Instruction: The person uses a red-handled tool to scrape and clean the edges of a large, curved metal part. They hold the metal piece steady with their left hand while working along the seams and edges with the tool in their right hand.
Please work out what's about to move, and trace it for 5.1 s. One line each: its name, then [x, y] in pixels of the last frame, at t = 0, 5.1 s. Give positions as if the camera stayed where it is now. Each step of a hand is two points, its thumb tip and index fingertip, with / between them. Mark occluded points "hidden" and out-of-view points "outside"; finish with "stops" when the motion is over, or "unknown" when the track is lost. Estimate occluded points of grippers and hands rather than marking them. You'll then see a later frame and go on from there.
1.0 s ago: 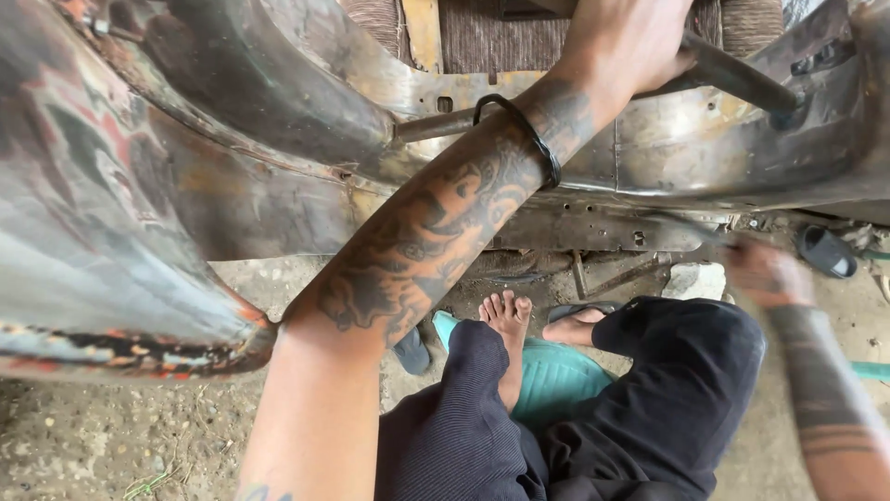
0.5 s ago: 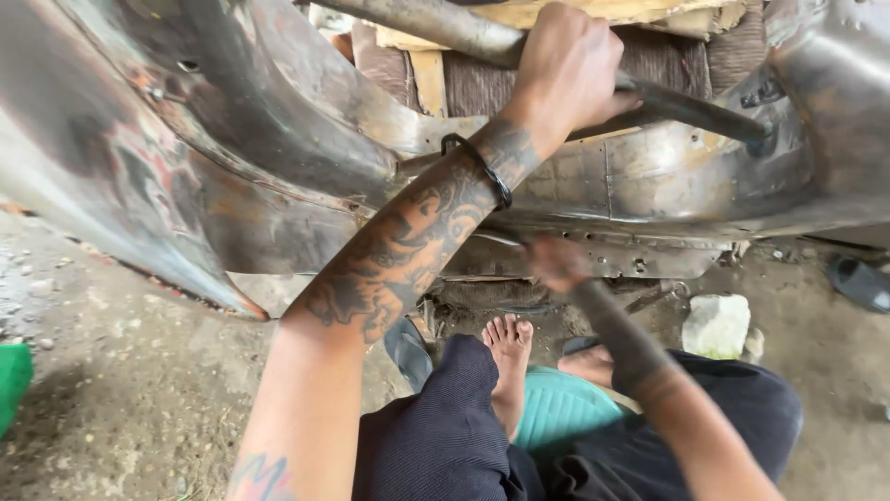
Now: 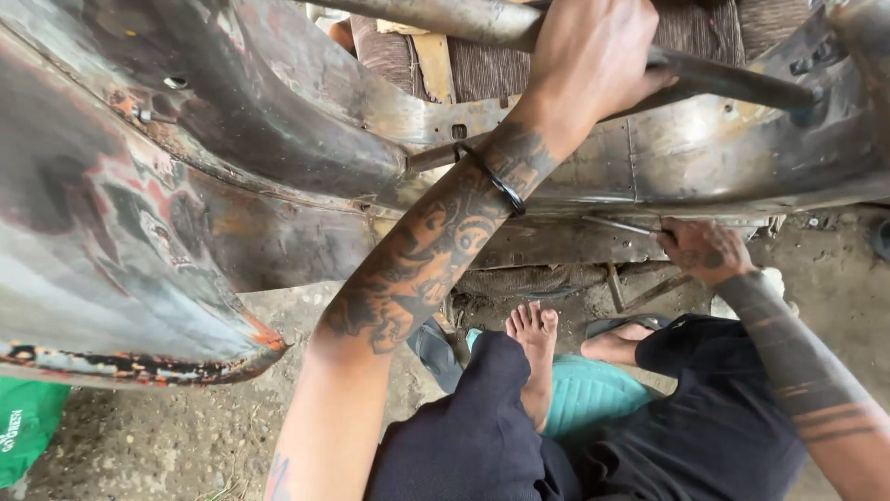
red-handled scraper with curved metal shaft: [640, 230] [506, 239]
right hand: [649, 233]/[658, 239] [512, 243]/[520, 248]

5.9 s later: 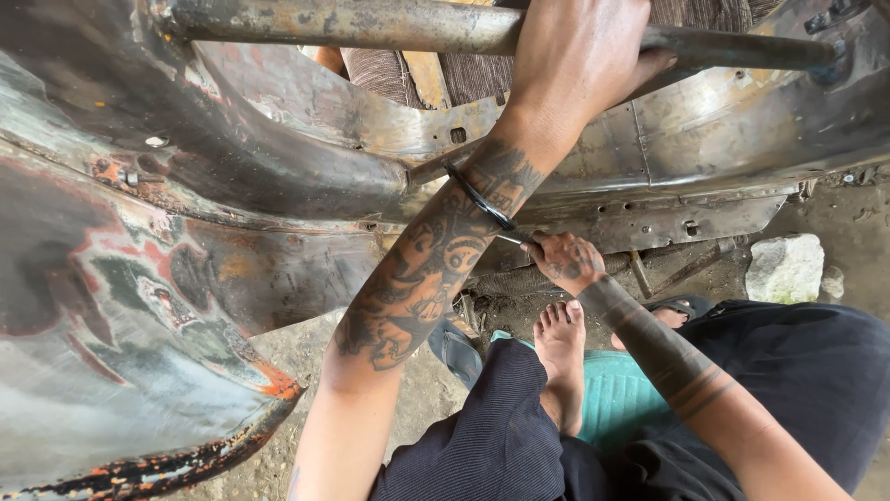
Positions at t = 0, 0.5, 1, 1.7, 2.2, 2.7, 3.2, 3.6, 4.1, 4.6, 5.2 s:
red-handled scraper with curved metal shaft: [519, 242] [519, 239] [499, 236] [510, 226] [499, 226] [500, 227] [508, 229] [540, 225] [490, 229] [531, 226] [547, 227]
right hand: [527, 243]/[535, 247] [528, 240]/[535, 246] [512, 240]/[515, 242] [524, 231]/[528, 232] [513, 230]/[511, 231] [513, 232]/[516, 234] [519, 234]/[521, 233] [552, 232]/[550, 222] [503, 235]/[498, 228] [539, 233]/[536, 222] [554, 232]/[553, 228]

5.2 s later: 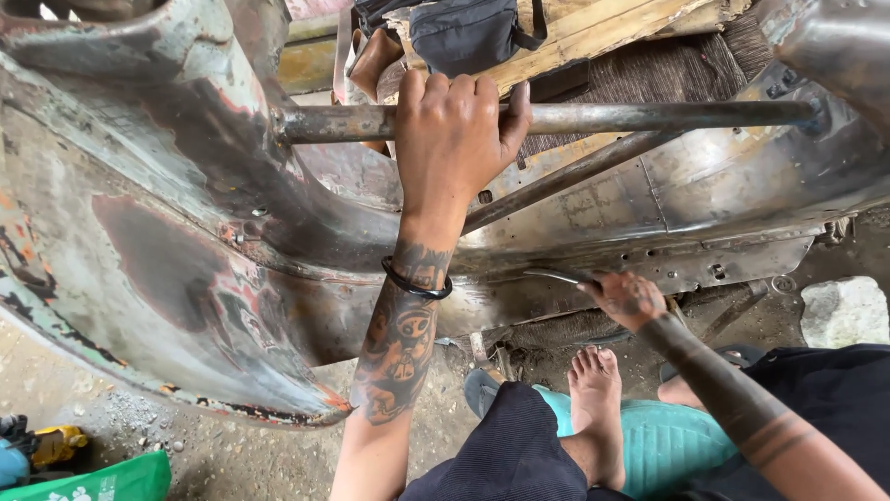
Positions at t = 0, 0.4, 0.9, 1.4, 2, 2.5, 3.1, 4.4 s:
red-handled scraper with curved metal shaft: [573, 277] [534, 281] [556, 277] [531, 280] [526, 280] [550, 278] [565, 274] [530, 280]
left hand: [529, 83]/[478, 115] [528, 83]/[480, 112] [540, 78]/outside [540, 80]/outside [541, 79]/outside [539, 87]/[480, 59] [539, 78]/[479, 132] [529, 76]/[478, 135]
right hand: [580, 281]/[579, 277] [543, 286]/[538, 279] [564, 283]/[577, 287] [538, 285]/[556, 296] [532, 286]/[545, 289] [556, 283]/[560, 276] [574, 282]/[578, 278] [542, 286]/[548, 287]

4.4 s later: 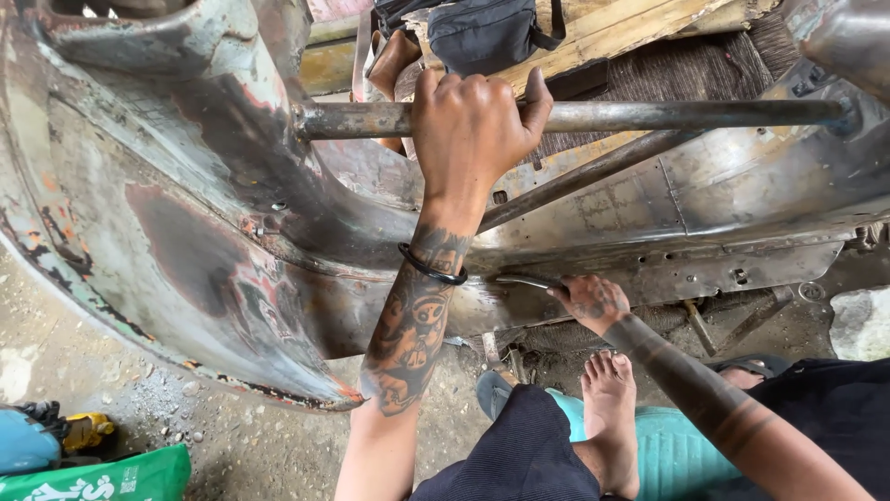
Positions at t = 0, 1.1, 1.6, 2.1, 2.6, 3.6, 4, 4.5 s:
red-handled scraper with curved metal shaft: [542, 283] [573, 283] [595, 283] [594, 298] [528, 294] [762, 294] outside [878, 294]
left hand: [543, 76]/[491, 134] [538, 74]/[485, 122] [535, 73]/[484, 125] [534, 73]/[487, 128] [536, 78]/[491, 120] [504, 63]/[457, 125] [443, 84]/[420, 123] [598, 93]/[568, 133]
right hand: [555, 288]/[561, 290] [577, 290]/[588, 296] [605, 292]/[603, 280] [612, 309]/[620, 322] [545, 298]/[546, 303] [774, 310]/[781, 314] outside [866, 302]/[853, 301]

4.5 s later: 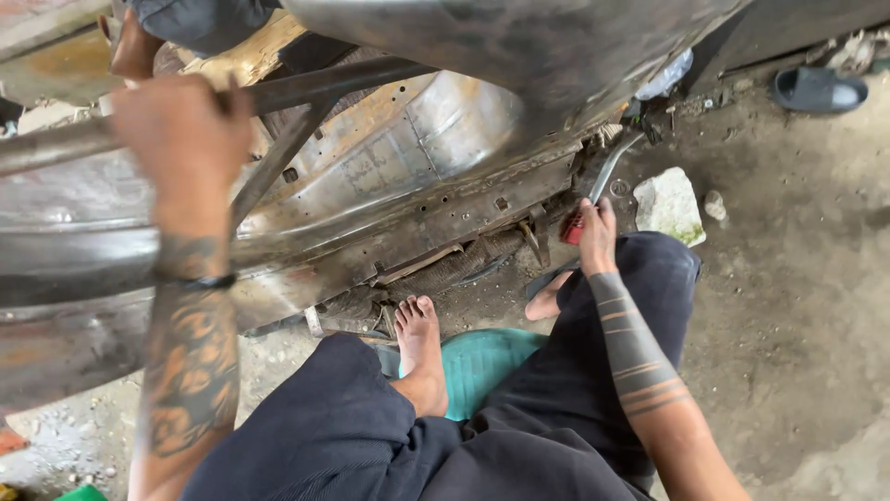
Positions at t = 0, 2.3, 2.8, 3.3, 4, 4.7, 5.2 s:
red-handled scraper with curved metal shaft: [595, 192] [516, 213] [511, 217] [508, 218] [524, 188] [514, 192] [540, 179]
right hand: [586, 202]/[583, 202] [515, 224]/[521, 228] [509, 229]/[504, 231] [508, 233]/[506, 236] [518, 198]/[512, 197] [509, 202]/[503, 190] [532, 191]/[527, 184]

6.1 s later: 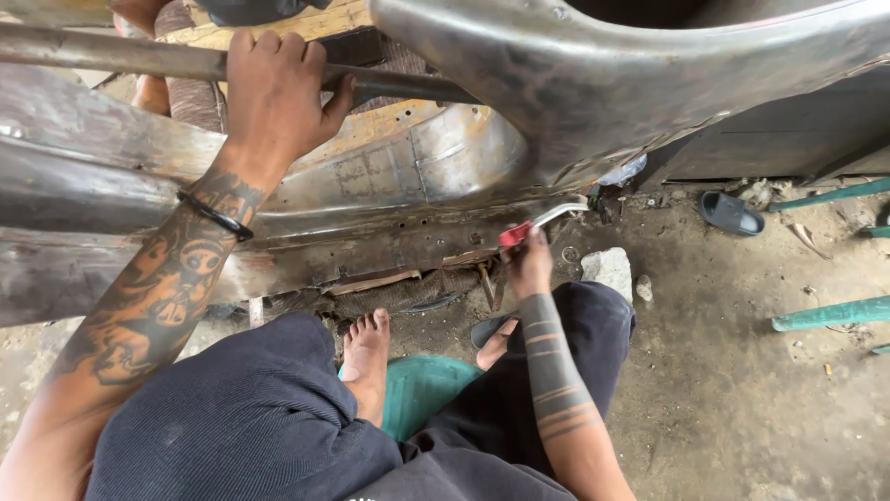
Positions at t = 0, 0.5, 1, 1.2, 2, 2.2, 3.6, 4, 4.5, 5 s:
red-handled scraper with curved metal shaft: [538, 221] [523, 230] [548, 221] [525, 233] [523, 231] [522, 234] [528, 230] [516, 234] [534, 226] [542, 224]
right hand: [536, 229]/[522, 225] [525, 238]/[512, 233] [539, 230]/[528, 228] [524, 239]/[511, 236] [521, 237]/[512, 232] [515, 241]/[511, 236] [526, 237]/[519, 231] [517, 242]/[510, 233] [527, 236]/[519, 230] [536, 232]/[530, 227]

